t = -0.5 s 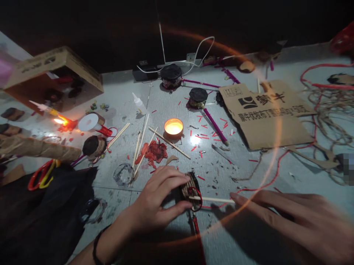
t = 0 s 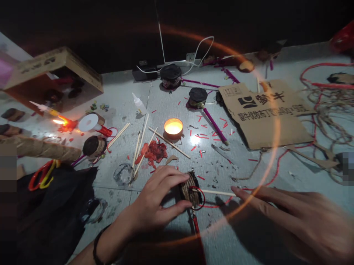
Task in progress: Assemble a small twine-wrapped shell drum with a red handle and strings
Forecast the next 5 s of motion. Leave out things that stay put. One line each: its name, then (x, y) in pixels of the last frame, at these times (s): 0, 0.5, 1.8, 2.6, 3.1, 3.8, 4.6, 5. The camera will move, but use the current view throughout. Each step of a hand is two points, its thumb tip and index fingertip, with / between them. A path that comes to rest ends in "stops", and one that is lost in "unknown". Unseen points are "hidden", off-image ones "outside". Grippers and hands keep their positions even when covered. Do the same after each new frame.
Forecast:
twine-wrapped drum with red handle: (191, 191) (190, 195) (163, 168) (177, 178) (179, 184) (181, 182) (185, 191) (188, 193)
long wooden stick: (220, 193) hidden (229, 207) (229, 207) (221, 180) (223, 194) (212, 205) (214, 211)
thin red string: (218, 205) (218, 205) (218, 205) (217, 199) (219, 221) (219, 221) (201, 202) (206, 203)
left hand: (190, 206)/(190, 179) (192, 209)/(191, 177) (173, 182)/(153, 156) (182, 186)/(177, 163) (184, 192)/(180, 166) (186, 195)/(179, 166) (192, 210)/(176, 165) (194, 211)/(179, 167)

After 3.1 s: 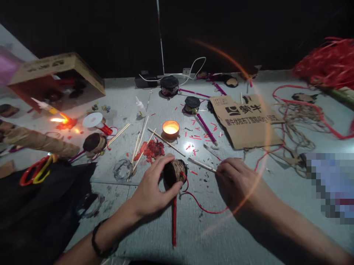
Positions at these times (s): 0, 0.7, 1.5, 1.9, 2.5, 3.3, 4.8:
twine-wrapped drum with red handle: (175, 175) (177, 173) (181, 179) (183, 181) (179, 177) (178, 177) (180, 180)
long wooden stick: (210, 169) (211, 175) (203, 181) (204, 181) (206, 181) (206, 180) (211, 177)
thin red string: (210, 212) (210, 212) (195, 192) (199, 191) (196, 188) (197, 194) (199, 194)
left hand: (180, 182)/(177, 160) (182, 184)/(176, 160) (187, 195)/(173, 157) (189, 195)/(176, 159) (184, 191)/(172, 157) (183, 189)/(172, 157) (184, 192)/(176, 160)
right hand: (219, 173)/(217, 175) (222, 184)/(218, 182) (222, 193)/(202, 179) (232, 194)/(211, 179) (233, 197)/(209, 178) (236, 196)/(211, 177) (243, 192)/(223, 177)

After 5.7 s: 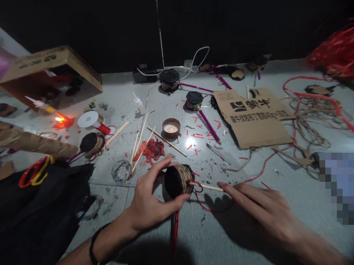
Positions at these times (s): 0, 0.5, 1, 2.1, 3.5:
twine-wrapped drum with red handle: (179, 183) (179, 181) (181, 183) (173, 178) (183, 182)
long wooden stick: (215, 188) (215, 189) (216, 192) (243, 159) (260, 162)
thin red string: (200, 202) (200, 201) (203, 200) (217, 197) (202, 189)
left hand: (186, 194)/(173, 159) (185, 196)/(171, 159) (185, 197)/(172, 161) (175, 185)/(165, 155) (181, 193)/(179, 166)
right hand: (247, 198)/(223, 184) (245, 198)/(221, 182) (249, 198)/(229, 184) (250, 167)/(239, 155) (204, 200)/(197, 181)

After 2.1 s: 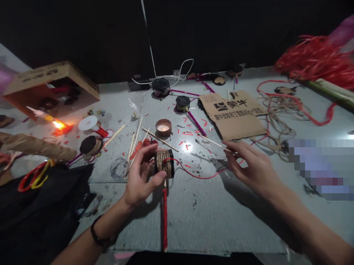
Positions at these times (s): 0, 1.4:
twine-wrapped drum with red handle: (164, 166) (172, 169)
long wooden stick: (221, 146) (233, 147)
thin red string: (200, 177) (189, 174)
left hand: (166, 171)/(157, 148) (172, 179)/(169, 156)
right hand: (228, 153)/(219, 145) (193, 186)/(186, 169)

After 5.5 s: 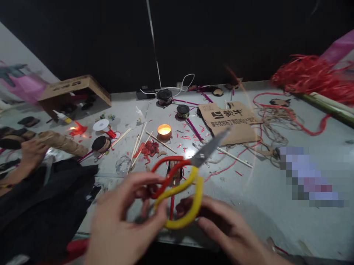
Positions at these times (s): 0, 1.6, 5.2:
twine-wrapped drum with red handle: (175, 174) (163, 154) (165, 174)
red and yellow scissors: (187, 173) (201, 167) (205, 200)
thin red string: (215, 174) (215, 174) (207, 167)
left hand: (167, 200)/(164, 184) (167, 168)/(162, 139) (174, 165)/(172, 169)
right hand: (200, 222)/(185, 207) (197, 164)/(187, 181) (202, 211)/(189, 235)

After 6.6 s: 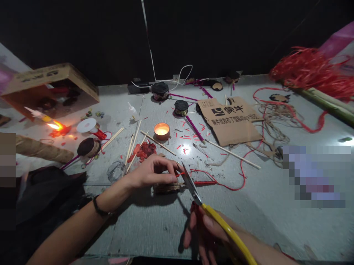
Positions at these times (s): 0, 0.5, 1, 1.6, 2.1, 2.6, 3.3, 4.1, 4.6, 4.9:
thin red string: (213, 179) (215, 180) (217, 184) (216, 185) (217, 184) (217, 187) (217, 186) (217, 189) stops
left hand: (178, 180)/(172, 184) (177, 181)/(171, 182) (182, 183)/(181, 185) (182, 183)/(182, 186) (183, 184)/(181, 187) (182, 187)/(182, 189) (181, 186)/(182, 188) (183, 181)/(182, 189) (181, 181)/(182, 190) (183, 185)/(184, 193)
right hand: (199, 216)/(185, 242) (201, 213)/(187, 236) (202, 214)/(192, 234) (198, 219)/(189, 239) (198, 214)/(194, 262) (195, 215)/(188, 238) (198, 215)/(188, 239) (197, 217)/(188, 232) (196, 217)/(185, 240) (199, 215)/(186, 235)

